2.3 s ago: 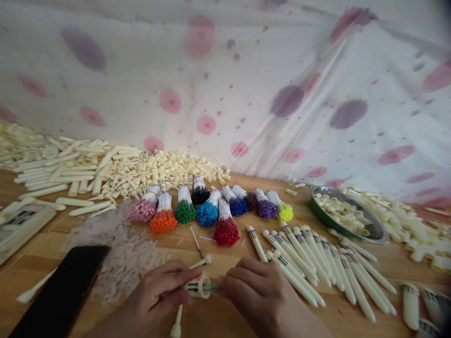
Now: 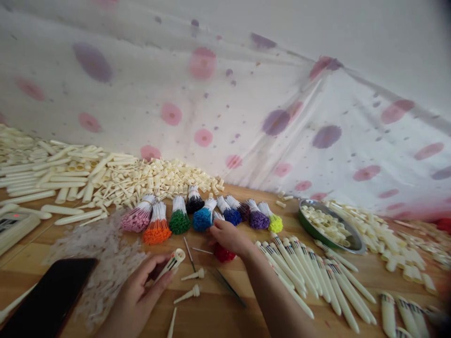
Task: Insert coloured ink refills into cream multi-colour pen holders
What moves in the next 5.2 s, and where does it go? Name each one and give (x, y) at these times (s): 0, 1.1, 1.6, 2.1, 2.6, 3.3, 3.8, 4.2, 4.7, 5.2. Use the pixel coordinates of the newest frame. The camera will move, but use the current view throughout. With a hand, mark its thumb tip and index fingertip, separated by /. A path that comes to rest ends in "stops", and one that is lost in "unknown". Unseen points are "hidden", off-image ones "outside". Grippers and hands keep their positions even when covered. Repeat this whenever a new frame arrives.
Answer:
cream multi-colour pen holder: (171, 264) (189, 285) (189, 288) (190, 292) (189, 290) (186, 293) (187, 295) (187, 296) (189, 299) (189, 295)
teal tweezers: (231, 288) (231, 288) (231, 288) hidden hidden (229, 277) (218, 289) (209, 288) stops
light blue ink refill: hidden (212, 282) (213, 285) (207, 293) (205, 290) (190, 293) (191, 295) hidden hidden hidden
left hand: (172, 271)/(175, 261) (180, 290)/(194, 271) (182, 293)/(195, 273) (184, 297)/(199, 276) (181, 298)/(194, 277) (181, 300)/(196, 278) (183, 303)/(198, 284) (184, 304)/(198, 281) (183, 308)/(198, 284) (185, 303)/(200, 276)

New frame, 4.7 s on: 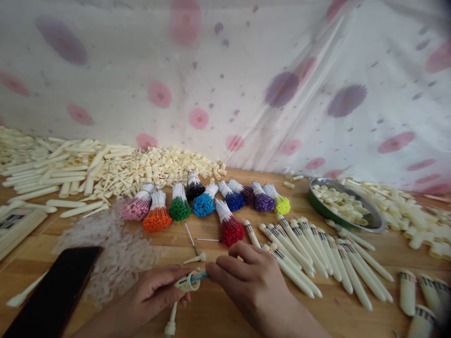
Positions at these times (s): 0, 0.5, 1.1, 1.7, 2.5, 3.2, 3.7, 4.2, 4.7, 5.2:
cream multi-colour pen holder: (187, 283) (187, 279) (186, 271) (174, 257) (176, 260) (177, 260) (177, 259) (178, 259) (179, 259) (183, 262)
teal tweezers: (204, 276) (206, 276) (208, 267) (234, 279) stops
red ink refill: hidden hidden hidden hidden hidden (236, 222) (235, 226) (237, 228) (232, 235) (218, 256)
left hand: (181, 291)/(196, 268) (183, 286)/(198, 261) (183, 278)/(193, 262) (174, 263)/(176, 248) (176, 266)/(181, 251) (176, 267)/(180, 252) (178, 266)/(182, 252) (179, 265)/(183, 252) (177, 266)/(183, 253) (177, 269)/(190, 249)
right hand: (215, 276)/(208, 273) (212, 272)/(210, 280) (220, 268)/(209, 258) (232, 253)/(235, 256) (238, 217)/(237, 224) (241, 219)/(240, 227) (245, 230)/(246, 238) (249, 233)/(257, 246) (258, 235)/(255, 240) (243, 247)/(243, 255)

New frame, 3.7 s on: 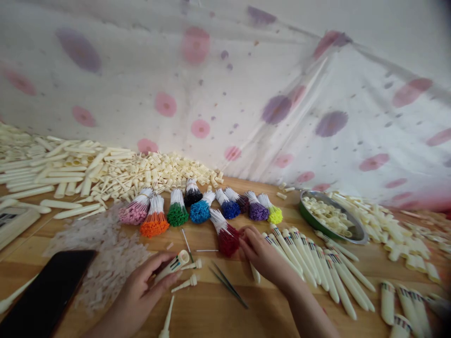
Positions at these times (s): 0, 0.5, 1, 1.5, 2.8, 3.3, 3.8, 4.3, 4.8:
cream multi-colour pen holder: (175, 265) (175, 264) (177, 264) (180, 268) (186, 275) (186, 275) (187, 276) (186, 275) (184, 282)
teal tweezers: (230, 285) (230, 285) (230, 285) (230, 285) (230, 285) (230, 285) (229, 277) (228, 271) (227, 266)
red ink refill: (232, 234) (233, 235) (229, 242) (216, 261) (210, 269) (210, 269) (205, 274) (195, 272) (194, 280)
left hand: (175, 272)/(180, 257) (177, 271)/(180, 258) (175, 271)/(181, 259) (174, 275)/(188, 255) (178, 284)/(192, 260) (178, 284)/(192, 260) (180, 287)/(194, 262) (179, 285)/(194, 261) (179, 288)/(190, 268)
right hand: (241, 237)/(242, 246) (245, 240)/(252, 254) (254, 243)/(250, 247) (240, 253)/(240, 261) (227, 258)/(229, 270) (226, 259)/(228, 271) (213, 268)/(218, 283) (210, 268)/(207, 260) (227, 266)/(227, 271)

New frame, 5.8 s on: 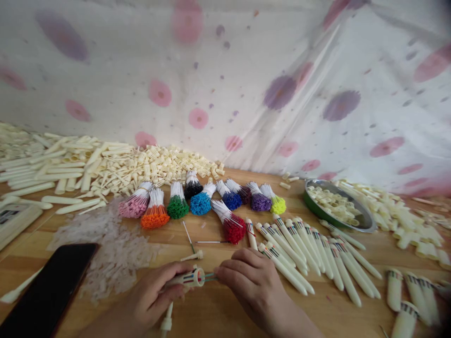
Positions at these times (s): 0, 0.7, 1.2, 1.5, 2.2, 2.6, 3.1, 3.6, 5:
cream multi-colour pen holder: (189, 279) (191, 282) (185, 269) (181, 262) (178, 259) (178, 259) (179, 260) (182, 261) (188, 272)
teal tweezers: (211, 277) (211, 281) (227, 264) (227, 266) (225, 271) stops
dark blue ink refill: hidden hidden hidden hidden hidden (236, 196) (231, 216) (223, 261) (214, 274)
left hand: (181, 285)/(192, 267) (183, 288)/(196, 274) (183, 276)/(189, 265) (180, 268)/(186, 257) (177, 266)/(184, 255) (177, 265)/(184, 255) (177, 266)/(184, 255) (175, 267)/(186, 256) (181, 276)/(197, 263)
right hand: (226, 279)/(214, 276) (229, 291)/(211, 278) (226, 263)/(225, 263) (224, 261)/(228, 267) (229, 199)/(230, 196) (231, 203)/(231, 200) (235, 204)/(235, 204) (243, 253)/(256, 278) (226, 269)/(238, 282)

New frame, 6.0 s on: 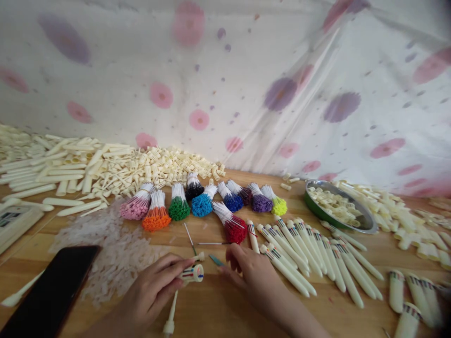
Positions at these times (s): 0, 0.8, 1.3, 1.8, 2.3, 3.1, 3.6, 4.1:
cream multi-colour pen holder: (190, 274) (189, 270) (189, 270) (190, 271) (191, 285) (190, 285) (190, 283) (194, 286)
teal tweezers: (220, 263) (220, 270) (220, 269) (215, 273) (220, 286) (216, 287) (214, 287) (212, 287)
left hand: (181, 279)/(197, 262) (182, 274)/(197, 263) (182, 274)/(197, 261) (184, 275)/(198, 261) (183, 284)/(194, 275) (183, 285)/(194, 276) (184, 285)/(194, 273) (183, 288)/(194, 278)
right hand: (219, 268)/(227, 269) (226, 272)/(220, 271) (227, 270)/(218, 272) (223, 274)/(216, 277) (229, 286)/(218, 284) (226, 291)/(219, 287) (226, 290)/(219, 289) (224, 293)/(217, 289)

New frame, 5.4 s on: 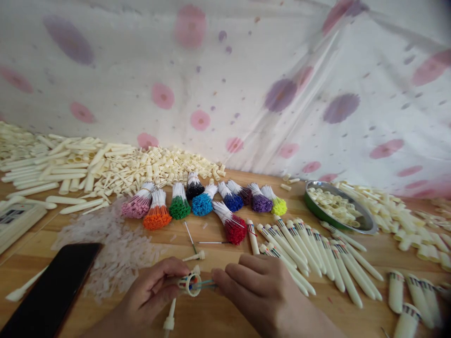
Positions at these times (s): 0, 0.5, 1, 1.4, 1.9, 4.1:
cream multi-colour pen holder: (189, 283) (188, 286) (189, 289) (191, 291) (188, 294) (186, 321)
teal tweezers: (208, 284) (207, 286) (206, 289) (207, 291) (213, 289) (202, 323)
left hand: (177, 285)/(185, 275) (177, 286)/(185, 278) (177, 288)/(188, 279) (178, 295)/(190, 286) (179, 293)/(188, 283) (180, 319)/(187, 306)
right hand: (222, 288)/(213, 279) (221, 291)/(211, 281) (221, 292)/(209, 281) (222, 291)/(211, 286) (224, 287)/(216, 291) (225, 315)/(215, 316)

